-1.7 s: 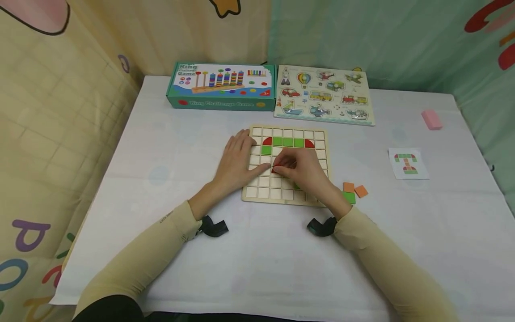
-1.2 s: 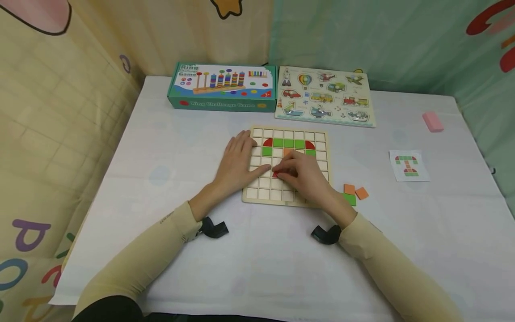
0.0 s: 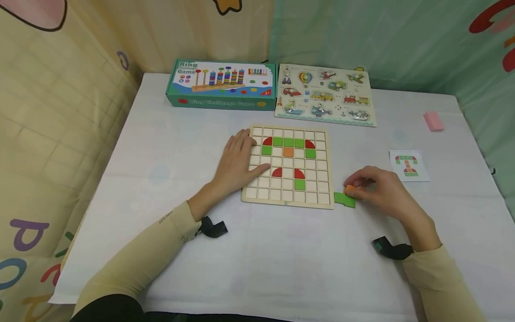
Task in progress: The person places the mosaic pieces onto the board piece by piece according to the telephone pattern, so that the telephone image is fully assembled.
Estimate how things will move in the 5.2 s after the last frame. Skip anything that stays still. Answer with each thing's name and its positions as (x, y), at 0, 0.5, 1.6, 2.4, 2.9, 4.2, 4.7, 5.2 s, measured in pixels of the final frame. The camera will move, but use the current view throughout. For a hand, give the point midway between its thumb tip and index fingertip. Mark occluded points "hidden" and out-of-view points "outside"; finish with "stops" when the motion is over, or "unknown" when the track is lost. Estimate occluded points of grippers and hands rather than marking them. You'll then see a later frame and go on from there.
orange square tile: (350, 189) (322, 170) (288, 174) stops
orange square tile: hidden hidden hidden (362, 193) (364, 190) (288, 162) stops
right hand: (346, 189) (319, 172) (308, 175) (358, 191) (361, 189) (287, 161) (288, 162) (306, 176)

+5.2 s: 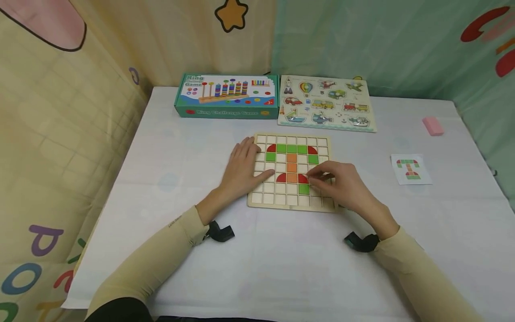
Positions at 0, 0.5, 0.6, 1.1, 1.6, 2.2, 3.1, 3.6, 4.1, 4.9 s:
green square tile: (343, 201) (343, 201) (343, 201) (338, 193) (297, 186) (293, 188) stops
green square tile: (354, 203) (354, 203) (354, 203) (354, 203) (354, 203) (354, 203) (354, 202) (347, 199) (293, 196) (280, 187)
right hand: (309, 180) (343, 202) (345, 204) (339, 198) (299, 189) (291, 193) (354, 205) (347, 202) (295, 201) (278, 191)

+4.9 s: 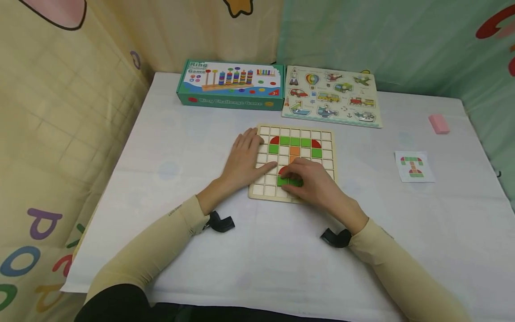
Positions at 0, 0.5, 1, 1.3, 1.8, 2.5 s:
right hand: (280, 185) (294, 176) (299, 178) (292, 177) (283, 177) unknown

